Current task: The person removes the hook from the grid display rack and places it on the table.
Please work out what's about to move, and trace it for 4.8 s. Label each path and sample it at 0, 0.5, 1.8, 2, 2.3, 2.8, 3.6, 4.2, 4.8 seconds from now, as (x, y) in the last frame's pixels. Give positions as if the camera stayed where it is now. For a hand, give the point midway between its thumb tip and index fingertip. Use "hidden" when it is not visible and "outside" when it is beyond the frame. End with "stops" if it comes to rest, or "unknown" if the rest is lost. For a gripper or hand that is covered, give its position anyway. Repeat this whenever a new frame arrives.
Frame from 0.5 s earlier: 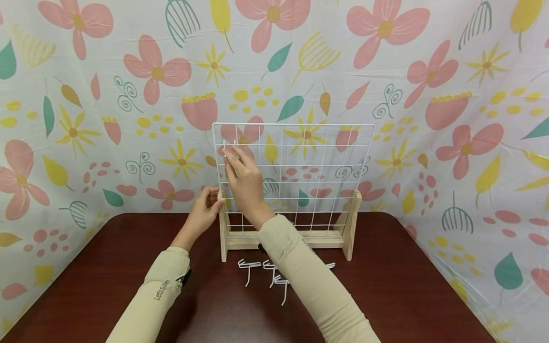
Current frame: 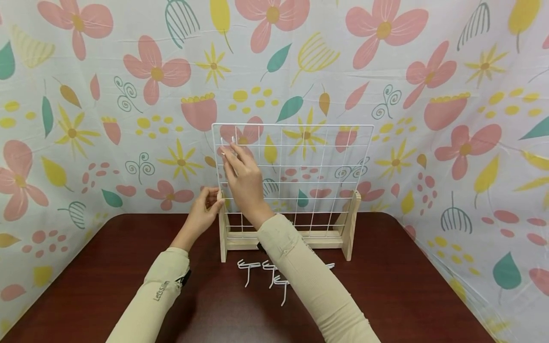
white metal hook: (229, 147) (230, 148) (241, 166) (242, 169) (242, 176) (246, 186) (256, 205) (255, 226) (258, 244)
right hand: (231, 153) (232, 156) (246, 175) (248, 180) (249, 185) (255, 196) (266, 218) (268, 238) (270, 255)

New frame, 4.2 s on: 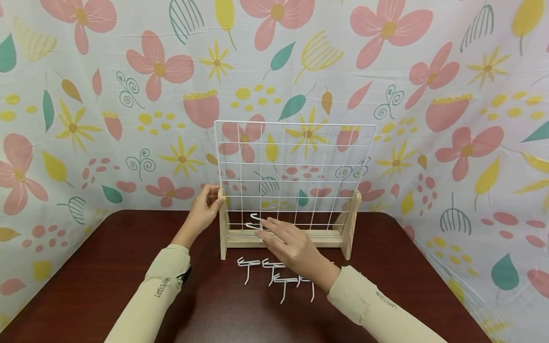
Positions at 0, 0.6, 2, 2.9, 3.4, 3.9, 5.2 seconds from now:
white metal hook: (257, 224) (259, 243) (258, 276) (256, 277) (254, 278) stops
right hand: (269, 236) (271, 254) (267, 279) (265, 283) (262, 288) (263, 291) (266, 299)

